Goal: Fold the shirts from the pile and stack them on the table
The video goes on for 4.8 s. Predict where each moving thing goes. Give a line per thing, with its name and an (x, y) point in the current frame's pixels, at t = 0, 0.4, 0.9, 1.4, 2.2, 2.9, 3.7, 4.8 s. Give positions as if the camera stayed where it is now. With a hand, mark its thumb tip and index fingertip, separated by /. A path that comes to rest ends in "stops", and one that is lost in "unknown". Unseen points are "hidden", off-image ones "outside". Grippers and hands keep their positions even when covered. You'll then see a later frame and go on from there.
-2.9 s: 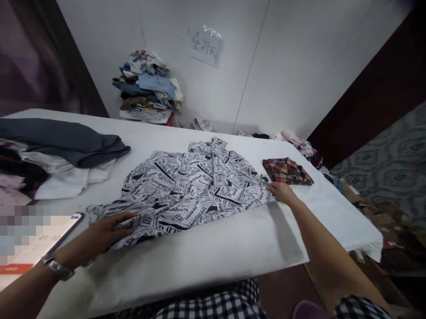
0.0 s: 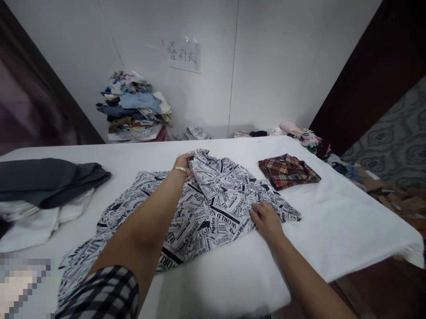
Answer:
black and white newspaper-print shirt: (196, 208) (193, 210) (203, 210) (203, 211) (190, 220) (193, 218) (195, 217) (190, 222)
left hand: (196, 153)/(196, 151) (153, 174)/(152, 167) (156, 199)/(165, 190) (164, 211)/(169, 205) (154, 203)/(157, 186) (94, 255)/(113, 247) (97, 274)/(116, 264) (76, 298)/(97, 280)
right hand: (253, 210)/(251, 206) (256, 208)/(254, 202) (256, 208)/(255, 202) (257, 207)/(256, 200) (259, 207)/(259, 193) (267, 205)/(265, 199) (268, 205)/(267, 198) (269, 211)/(267, 204)

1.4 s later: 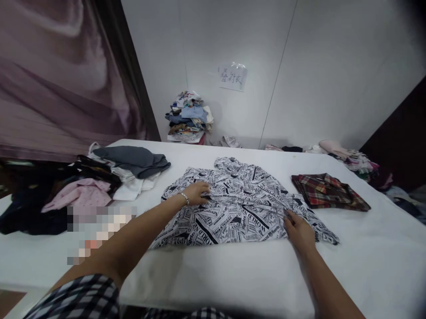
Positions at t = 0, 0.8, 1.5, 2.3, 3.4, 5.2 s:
black and white newspaper-print shirt: (236, 206) (228, 208) (230, 207) (232, 206) (227, 209) (221, 200)
left hand: (205, 198)/(209, 194) (205, 187)/(207, 176) (164, 213)/(172, 212) (163, 227)/(173, 225) (152, 237)/(162, 231) unknown
right hand: (286, 217)/(286, 211) (289, 217)/(291, 204) (298, 217)/(296, 211) (299, 217)/(299, 210) (299, 224)/(297, 217) (339, 239)/(325, 225)

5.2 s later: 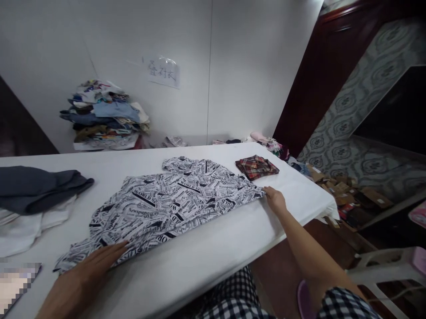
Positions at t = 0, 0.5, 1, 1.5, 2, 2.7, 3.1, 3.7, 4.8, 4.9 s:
black and white newspaper-print shirt: (178, 202) (178, 207) (181, 209) (181, 209) (178, 214) (171, 216) (175, 210) (170, 212) (171, 225) (170, 223)
right hand: (267, 196)/(260, 190) (242, 203)/(238, 192) (221, 212)/(220, 201) (203, 190)/(201, 184) (170, 166)/(173, 164) (211, 146)/(212, 146) (219, 138)/(219, 137) (246, 141)/(244, 139) (262, 185)/(261, 179) (260, 182)/(259, 175)

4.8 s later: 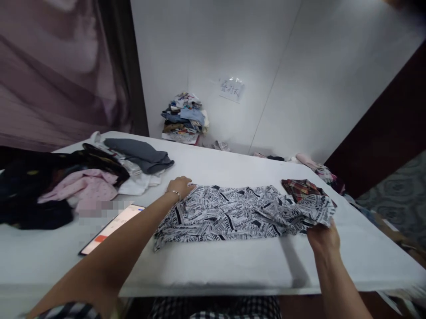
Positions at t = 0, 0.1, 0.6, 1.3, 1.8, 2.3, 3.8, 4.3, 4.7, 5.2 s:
black and white newspaper-print shirt: (233, 214) (231, 212) (226, 211) (225, 213) (221, 214) (226, 213) (219, 217) (220, 216) (221, 214) (222, 212)
left hand: (195, 187)/(192, 185) (192, 186)/(190, 184) (187, 180)/(187, 181) (213, 187)/(211, 190) (216, 202)/(213, 191) (214, 207)/(209, 200) (183, 190)/(180, 189) unknown
right hand: (322, 212)/(322, 205) (321, 207)/(320, 200) (315, 193)/(311, 187) (254, 175)/(254, 175) (251, 187)/(248, 180) (271, 184)/(269, 185) (276, 191)/(274, 192) (258, 197)/(258, 191) (260, 196)/(260, 190) (288, 199)/(292, 202)

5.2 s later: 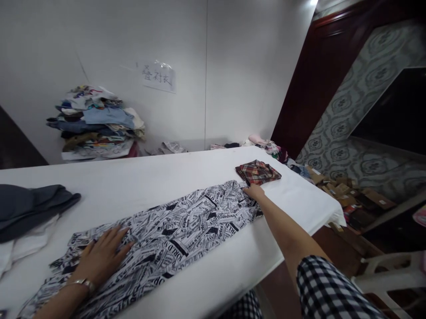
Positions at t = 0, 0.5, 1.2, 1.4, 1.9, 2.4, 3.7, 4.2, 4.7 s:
black and white newspaper-print shirt: (176, 235) (179, 235) (177, 233) (179, 231) (179, 236) (177, 237) (204, 224) (206, 221) (212, 220)
left hand: (123, 249)/(127, 233) (115, 255)/(122, 238) (137, 258)/(145, 241) (136, 260)/(145, 245) (136, 250)/(137, 241) (113, 249)/(113, 247) (45, 298)/(22, 313) (89, 262)/(64, 280) unknown
right hand: (244, 189)/(249, 190) (248, 186)/(250, 188) (262, 201)/(261, 198) (236, 201)/(233, 194) (219, 202)/(212, 202) (224, 210)/(216, 209) (156, 255)/(151, 238) (152, 270)/(147, 251) (152, 269)/(146, 254)

